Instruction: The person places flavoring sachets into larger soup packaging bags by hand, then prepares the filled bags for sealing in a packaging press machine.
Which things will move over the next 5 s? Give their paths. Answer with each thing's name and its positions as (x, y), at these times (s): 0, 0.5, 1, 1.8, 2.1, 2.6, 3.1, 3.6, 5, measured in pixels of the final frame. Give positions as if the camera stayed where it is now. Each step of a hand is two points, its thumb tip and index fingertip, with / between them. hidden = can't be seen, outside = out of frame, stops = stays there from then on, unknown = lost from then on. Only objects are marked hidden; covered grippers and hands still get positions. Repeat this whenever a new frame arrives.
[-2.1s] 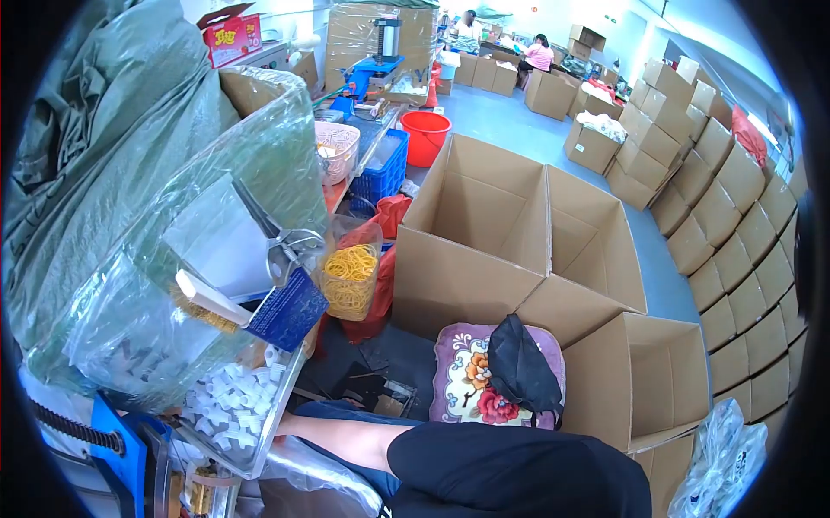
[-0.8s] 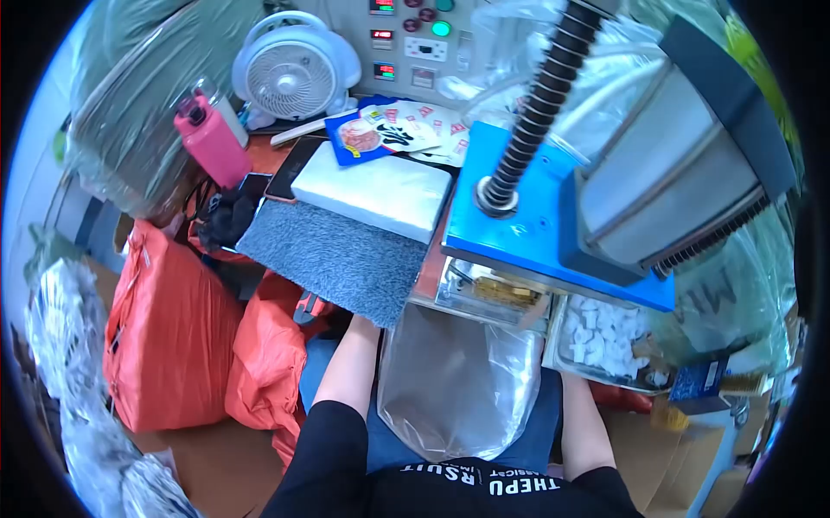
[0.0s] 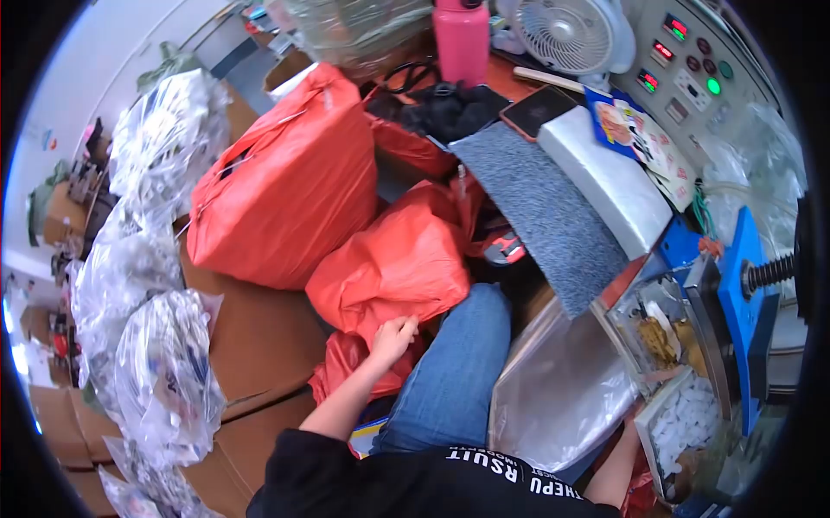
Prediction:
red woven sack, partly filled: (389, 265) (373, 259) (396, 254) (395, 261) (395, 261) (430, 304) stops
stack of blue and white soup pouches: hidden hidden hidden hidden hidden (335, 351) (528, 513) (549, 480) (643, 210)
left hand: (418, 327)/(415, 332) (333, 260)/(326, 256) (418, 219)/(415, 215) (427, 238)/(428, 234) (384, 258)/(386, 251) (306, 339)/(323, 297) (457, 441)/(472, 377) (512, 455)/(519, 416) (585, 181)/(585, 133)
right hand: (651, 374)/(643, 362) (633, 421)/(630, 410) (643, 420)/(640, 415) (647, 389)/(649, 386) (618, 414)/(621, 408) (575, 460)/(587, 446) (534, 481)/(558, 444) (551, 447)/(577, 426) outside

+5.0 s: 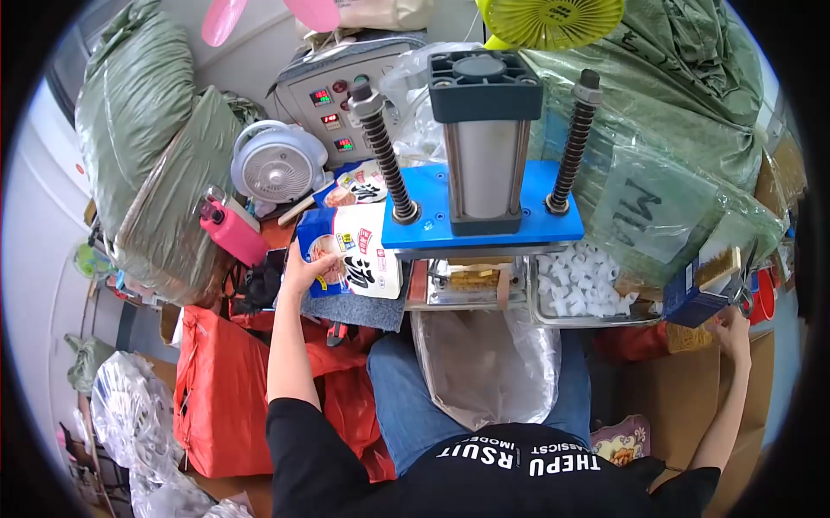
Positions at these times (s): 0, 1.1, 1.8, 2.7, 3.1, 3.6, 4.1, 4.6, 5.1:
blue and white soup pouch: hidden (372, 304) (372, 298) (378, 291) (463, 339) (498, 358) (483, 315) (480, 316) hidden
blue and white soup pouch: hidden hidden hidden hidden hidden hidden hidden (381, 294) (495, 377)
small white plastic spout: hidden (578, 280) (599, 346) (621, 351) (530, 335) (499, 304) hidden hidden hidden
small white plastic spout: hidden hidden hidden hidden hidden hidden hidden (563, 286) (509, 342)
left hand: (335, 260)/(320, 232) (378, 344)/(376, 321) (373, 329)/(373, 314) (366, 323)/(369, 310) (438, 364)/(440, 353) (478, 352)/(478, 349) (461, 306)/(461, 300) (367, 328)/(371, 318) (473, 382)/(474, 378)
right hand: (720, 324)/(721, 318) (580, 287)/(578, 271) (604, 359)/(612, 346) (623, 359)/(623, 341) (537, 335)/(531, 325) (538, 322)/(534, 311) (546, 279)/(543, 267) (568, 288)/(562, 273) (510, 354)/(497, 335)

